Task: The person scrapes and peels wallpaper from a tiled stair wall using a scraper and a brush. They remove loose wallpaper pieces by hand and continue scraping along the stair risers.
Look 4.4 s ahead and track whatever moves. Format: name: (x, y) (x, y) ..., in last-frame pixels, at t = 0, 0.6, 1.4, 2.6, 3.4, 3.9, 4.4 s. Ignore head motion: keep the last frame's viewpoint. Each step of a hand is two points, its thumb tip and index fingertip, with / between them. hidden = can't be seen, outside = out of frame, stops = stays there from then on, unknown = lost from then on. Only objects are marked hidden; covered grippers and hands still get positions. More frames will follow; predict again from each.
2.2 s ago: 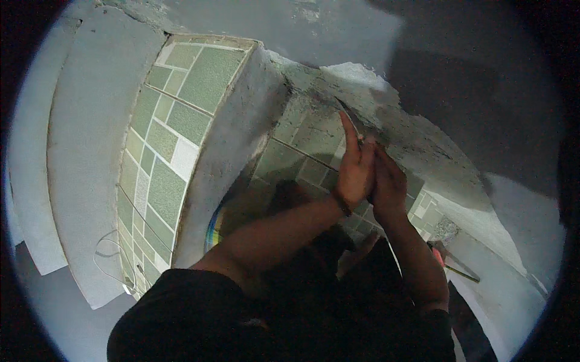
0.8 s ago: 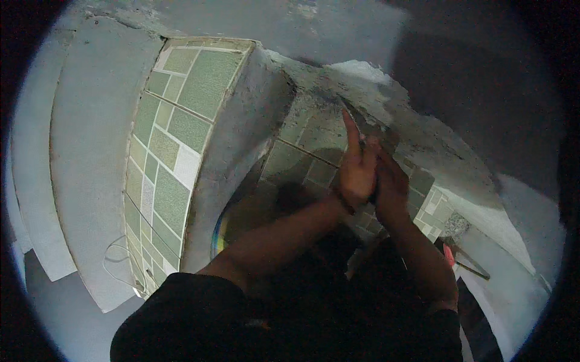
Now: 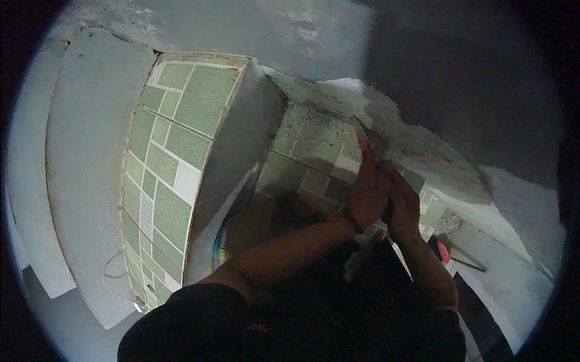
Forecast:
metal scraper with dark handle: (376, 155) (369, 148) (371, 153) (359, 136) (387, 152) (386, 146) (381, 143)
left hand: (386, 166)/(356, 136) (385, 161)/(355, 138) (376, 154)/(345, 131) (371, 143)/(374, 136) (394, 149)/(408, 150) (389, 141)/(402, 145) (381, 139)/(391, 143)
right hand: (391, 179)/(382, 171) (386, 180)/(379, 169) (384, 170)/(377, 158) (373, 162)/(370, 147) (400, 170)/(401, 159) (393, 161)/(393, 151) (385, 160)/(386, 152)

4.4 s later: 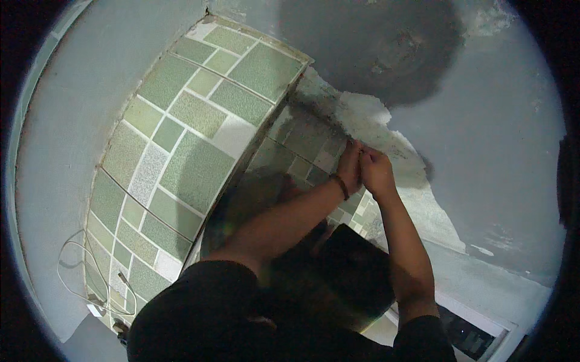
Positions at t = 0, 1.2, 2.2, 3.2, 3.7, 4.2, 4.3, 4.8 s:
left hand: (353, 141)/(360, 145) (356, 141)/(364, 145) (354, 141)/(359, 141) (333, 132)/(336, 106) (335, 77)/(324, 64) (316, 49)/(329, 66) (326, 62)/(328, 68) (299, 109)/(313, 67)

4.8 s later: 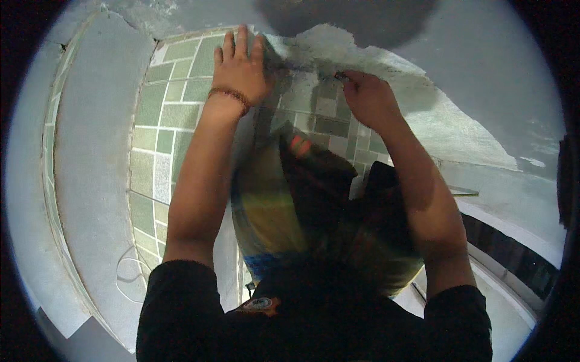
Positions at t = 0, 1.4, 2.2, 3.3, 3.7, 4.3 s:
metal scraper with dark handle: (339, 76) (306, 73) (307, 74) (287, 66) (287, 73) (299, 70)
left hand: (271, 71)/(261, 31) (262, 55)/(242, 19) (259, 56)/(241, 19) (249, 54)/(242, 20) stops
right hand: (347, 82)/(345, 76) (312, 78)/(311, 74) (313, 80)/(308, 77) (293, 71)/(292, 73) (287, 77)/(286, 78) (304, 77)/(304, 73)

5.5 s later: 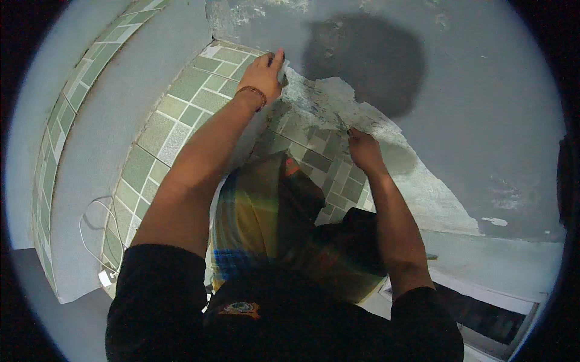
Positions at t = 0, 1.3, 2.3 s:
metal scraper with dark handle: (348, 130) (354, 137) (358, 147)
right hand: (354, 137)/(352, 129) (353, 142)/(351, 136) (361, 157)/(360, 145)

